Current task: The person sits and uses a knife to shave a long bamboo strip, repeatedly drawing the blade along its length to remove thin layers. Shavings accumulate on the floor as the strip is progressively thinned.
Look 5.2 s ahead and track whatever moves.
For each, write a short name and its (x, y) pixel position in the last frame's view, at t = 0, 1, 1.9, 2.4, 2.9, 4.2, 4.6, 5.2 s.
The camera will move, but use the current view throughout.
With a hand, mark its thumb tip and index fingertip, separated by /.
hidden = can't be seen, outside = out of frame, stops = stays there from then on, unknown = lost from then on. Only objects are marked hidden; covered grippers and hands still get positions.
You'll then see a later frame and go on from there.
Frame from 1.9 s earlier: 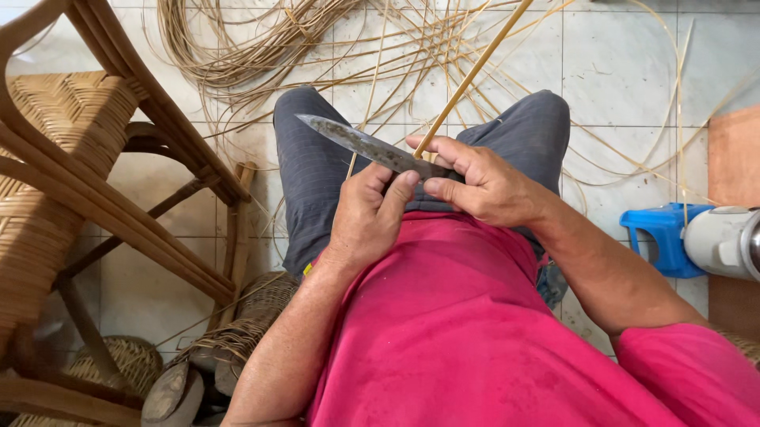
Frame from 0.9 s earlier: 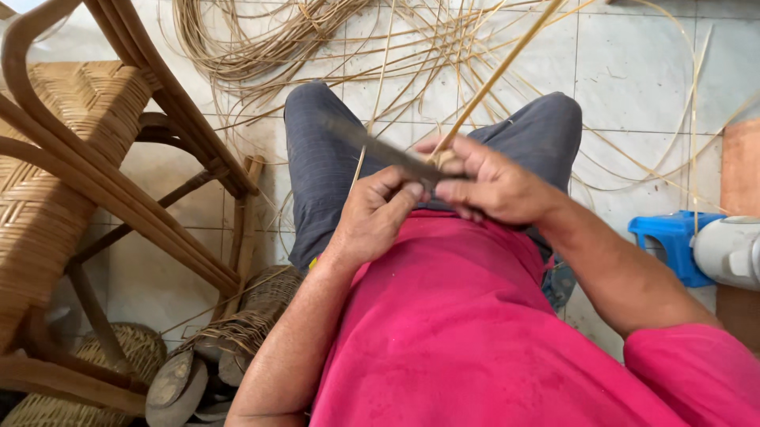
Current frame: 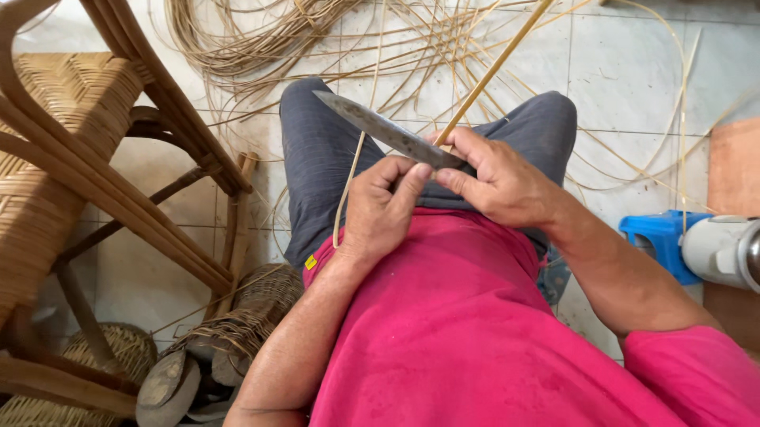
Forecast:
knife with black handle: (410, 145) (442, 93) (464, 187) (594, 40) (529, 136) (542, 118) (528, 147) (519, 125)
long bamboo strip: (457, 119) (451, 126) (476, 137) (484, 89) (449, 131) (450, 163) (457, 163) (442, 96)
left hand: (422, 165)/(427, 176) (430, 161)/(426, 171) (436, 181)/(445, 184) (436, 120)/(422, 145) (402, 165)/(397, 187) (416, 199)/(406, 213) (421, 199)/(412, 209) (397, 131)/(385, 156)
right hand: (432, 176)/(422, 150) (463, 129)/(458, 121) (462, 198)/(434, 174) (614, 38)/(548, 16) (516, 103)/(489, 77) (534, 87)/(518, 70) (516, 122)/(500, 95) (506, 91)/(486, 44)

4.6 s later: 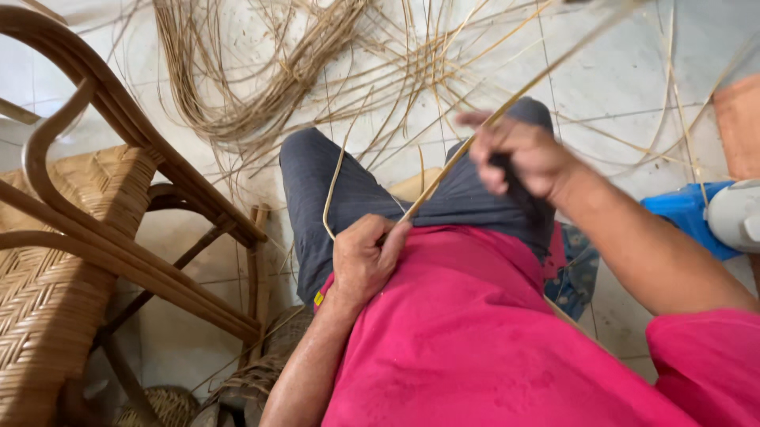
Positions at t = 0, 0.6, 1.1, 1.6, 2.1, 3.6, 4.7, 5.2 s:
knife with black handle: (496, 158) (471, 144) (406, 133) (419, 170) (403, 116) (403, 118) (403, 229) (436, 213)
long bamboo strip: (432, 185) (403, 130) (365, 206) (377, 191) (389, 213) (399, 197) (399, 191) (406, 201)
left hand: (405, 224)/(399, 235) (368, 168)/(363, 191) (344, 257)/(355, 248) (364, 240)/(377, 243) (368, 263)/(374, 258) (388, 251)/(391, 207) (383, 234)/(393, 242) (385, 243)/(395, 246)
right hand: (479, 137)/(459, 116) (451, 117)/(424, 81) (409, 130)/(390, 117) (398, 152)/(385, 144) (397, 113)/(394, 119) (405, 129)/(402, 130) (409, 234)/(376, 214) (414, 200)/(385, 186)

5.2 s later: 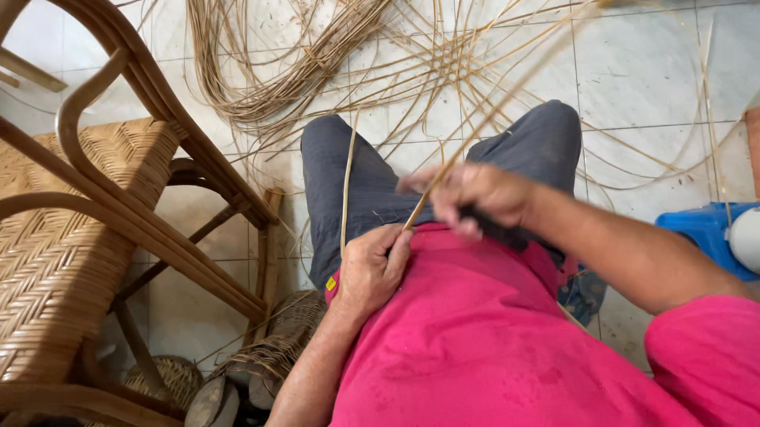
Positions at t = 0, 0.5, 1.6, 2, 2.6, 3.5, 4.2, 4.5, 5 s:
knife with black handle: (457, 208) (486, 123) (408, 192) (417, 181) (410, 209) (412, 189) (422, 213) (422, 206) (452, 161)
long bamboo strip: (427, 193) (428, 187) (421, 159) (426, 166) (435, 173) (435, 171) (442, 174) stops
left hand: (403, 234)/(412, 238) (405, 233)/(410, 245) (396, 213)/(416, 205) (398, 224)/(421, 201) (434, 214)/(444, 229) (413, 214)/(425, 215) (418, 217)/(429, 218) (423, 210)/(432, 213) (426, 204)/(424, 209)
right hand: (436, 193)/(408, 176) (486, 124)/(452, 99) (416, 200)/(391, 185) (432, 192)/(401, 160) (426, 223)/(398, 192) (441, 201)/(429, 189) (441, 233)/(416, 201) (436, 227)/(414, 195) (455, 177)/(447, 158)

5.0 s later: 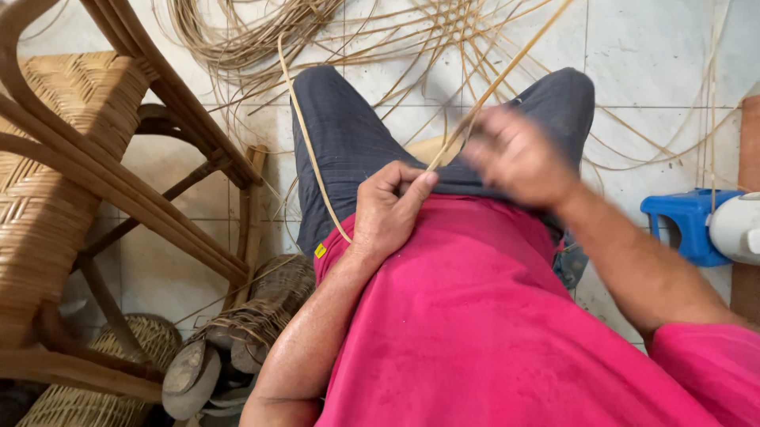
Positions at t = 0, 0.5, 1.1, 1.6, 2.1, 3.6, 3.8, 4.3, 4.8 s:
knife with black handle: (463, 128) (442, 174) (669, 37) (609, 61) outside (519, 91) (444, 177) (448, 168) (489, 94)
long bamboo strip: (451, 142) (473, 146) (518, 128) (509, 82) (650, 19) (455, 143) (460, 143) (405, 161) (310, 105)
left hand: (431, 174)/(428, 180) (434, 191)/(440, 196) (490, 170)/(452, 180) (467, 94)/(451, 111) (574, 55)/(545, 76) (420, 181)/(430, 182) (416, 185)/(426, 188) (378, 194)/(391, 192) (312, 152)/(325, 143)
right hand: (465, 147)/(458, 124) (463, 200)/(434, 163) (663, 44)/outside (617, 93)/(582, 46) outside (499, 107)/(482, 58) (463, 176)/(439, 132) (459, 187)/(433, 156) (484, 90)/(482, 76)

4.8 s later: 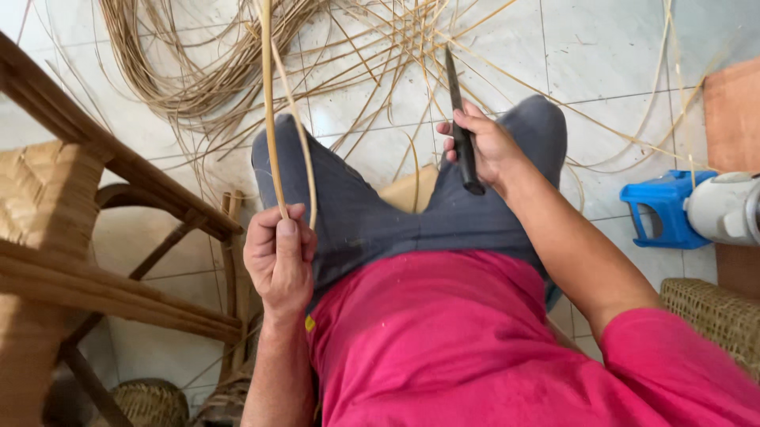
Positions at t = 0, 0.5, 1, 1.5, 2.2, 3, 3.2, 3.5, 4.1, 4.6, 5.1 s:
knife with black handle: (458, 119) (454, 9) outside (456, 36) (424, 86) (442, 61) (449, 54) (454, 55) (432, 89) (423, 92) (438, 72)
long bamboo strip: (275, 172) (204, 100) (231, 60) (248, 38) (269, 34) (277, 26) (278, 28) (280, 27) (287, 26) (334, 8) (266, 21)
left hand: (284, 219)/(297, 206) (249, 126)/(255, 126) (260, 65)/(272, 71) (278, 48)/(289, 55) (296, 43)/(309, 54) (306, 32)/(320, 44) (305, 34)/(318, 46) (307, 34)/(320, 45) (311, 46)/(323, 57) (333, 28)/(343, 38) (297, 37)/(311, 56)
right hand: (453, 116)/(449, 101) (448, 21)/outside (444, 3)/outside (453, 43)/(459, 33) (422, 92)/(425, 83) (443, 73)/(443, 55) (450, 65)/(451, 46) (456, 64)/(456, 49) (432, 97)/(433, 93) (426, 99)/(426, 95) (440, 84)/(440, 75)

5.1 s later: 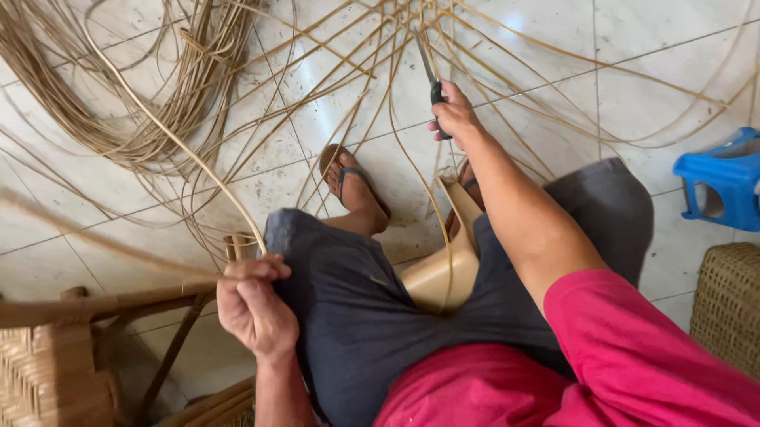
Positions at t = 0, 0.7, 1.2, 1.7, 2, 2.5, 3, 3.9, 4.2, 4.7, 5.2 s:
knife with black handle: (435, 87) (429, 90) (424, 67) (401, 143) (383, 194) outside outside outside outside outside outside
long bamboo strip: (190, 270) (195, 355) (197, 358) (200, 297) (325, 327) outside outside outside outside outside outside
left hand: (243, 279)/(269, 275) (239, 341)/(262, 329) (240, 341)/(262, 329) (252, 320)/(280, 318) (310, 382)/(329, 369) outside outside outside outside outside outside
right hand: (438, 111)/(437, 86) (434, 114)/(431, 93) (427, 85)/(424, 64) (396, 154)/(394, 152) (394, 214)/(388, 212) outside/(487, 423) outside outside outside outside outside

